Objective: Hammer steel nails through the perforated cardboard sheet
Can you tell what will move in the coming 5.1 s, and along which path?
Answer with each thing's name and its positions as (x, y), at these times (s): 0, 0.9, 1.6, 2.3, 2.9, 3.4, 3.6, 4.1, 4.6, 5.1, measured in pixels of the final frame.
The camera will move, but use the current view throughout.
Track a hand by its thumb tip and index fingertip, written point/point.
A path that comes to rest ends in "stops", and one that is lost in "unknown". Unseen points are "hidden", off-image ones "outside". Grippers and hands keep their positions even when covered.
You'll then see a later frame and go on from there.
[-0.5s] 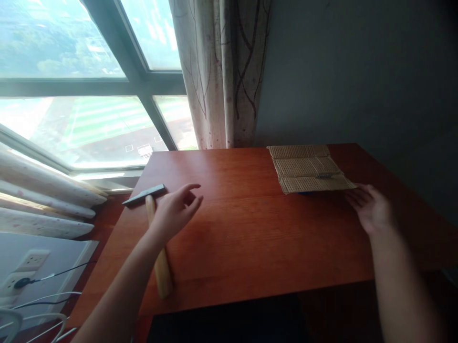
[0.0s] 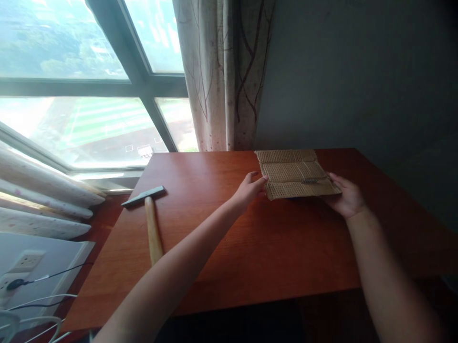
perforated cardboard sheet: (295, 174) (222, 180) (223, 176) (230, 174) stops
blue plastic container: (283, 200) (227, 208) (237, 201) stops
steel nail: hidden hidden hidden hidden hidden hidden (236, 182) (233, 166) (185, 213) hidden
left hand: (269, 179)/(268, 175) (209, 185)/(212, 179) (226, 180)/(227, 181) (179, 207)/(179, 207) (177, 211)/(178, 211) (219, 189)/(224, 184) (234, 185)/(238, 182) (227, 165)/(229, 165) (186, 214)/(185, 214) (192, 208)/(191, 210)
right hand: (329, 174)/(317, 173) (234, 194)/(233, 181) (231, 195)/(231, 181) (238, 190)/(239, 176) (243, 191)/(240, 176) stops

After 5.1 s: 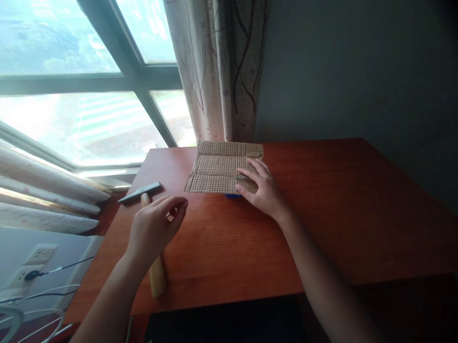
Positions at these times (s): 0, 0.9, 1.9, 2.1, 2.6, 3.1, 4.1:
steel nail: hidden (216, 153) (178, 213) (178, 213) hidden hidden hidden
steel nail: hidden hidden hidden hidden (238, 176) (215, 162) (178, 210)
left hand: (185, 205)/(185, 206) (211, 151)/(212, 152) (171, 200)/(171, 199) (181, 194)/(184, 193) (238, 179)/(239, 178) (210, 159)/(213, 159) (177, 191)/(176, 193)

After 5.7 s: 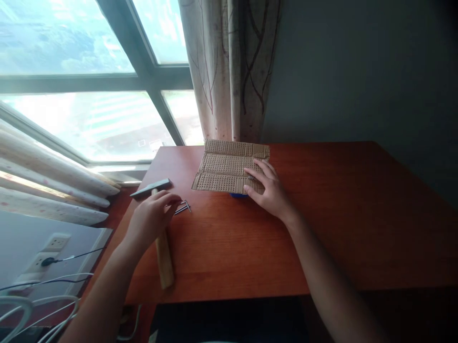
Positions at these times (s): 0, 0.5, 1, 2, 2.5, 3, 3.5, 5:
steel nail: hidden hidden hidden (183, 177) (177, 205) (182, 206) (212, 201) (212, 201)
left hand: (179, 201)/(180, 202) (181, 201)/(181, 201) (220, 182)/(224, 180) (180, 177)/(179, 177) (177, 206)/(175, 209) (182, 196)/(178, 203) (181, 195)/(178, 198) (183, 183)/(181, 183)

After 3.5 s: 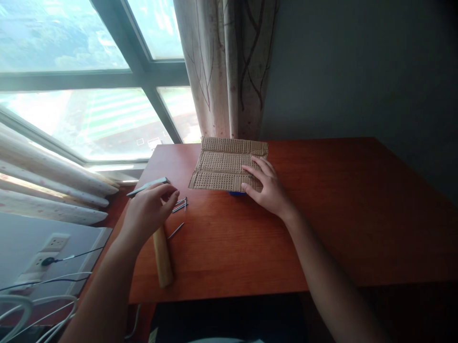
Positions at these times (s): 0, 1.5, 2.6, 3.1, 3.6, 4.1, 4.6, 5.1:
steel nail: hidden (182, 184) (181, 212) stops
steel nail: hidden hidden hidden hidden (245, 176) (247, 162) (166, 189) (182, 201)
left hand: (179, 194)/(176, 197) (180, 182)/(178, 182) (181, 198)/(180, 200) (194, 174)/(190, 180) (241, 179)/(243, 176) (246, 162)/(248, 163) (171, 185)/(168, 183) (181, 201)/(180, 200)

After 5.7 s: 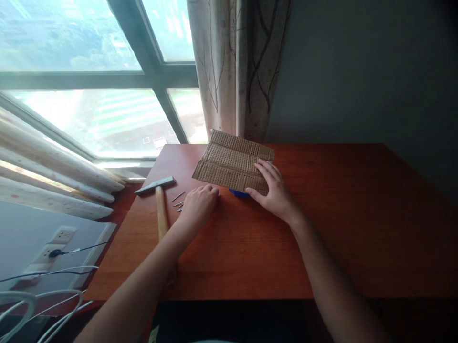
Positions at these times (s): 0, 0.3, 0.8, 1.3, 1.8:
perforated cardboard sheet: (235, 163) (234, 162) (228, 164) (190, 155) (190, 154)
blue plastic container: (240, 193) (240, 193) (233, 192) (201, 179) (199, 179)
steel nail: (218, 196) (189, 191) (180, 195) (174, 196) (174, 196)
left hand: (214, 197)/(216, 201) (190, 195)/(191, 193) (181, 198)/(181, 198) (172, 198)/(172, 198) (203, 207)/(206, 208)
right hand: (248, 188)/(253, 164) (248, 188)/(253, 165) (243, 187)/(245, 163) (205, 174)/(207, 154) (240, 173)/(237, 167)

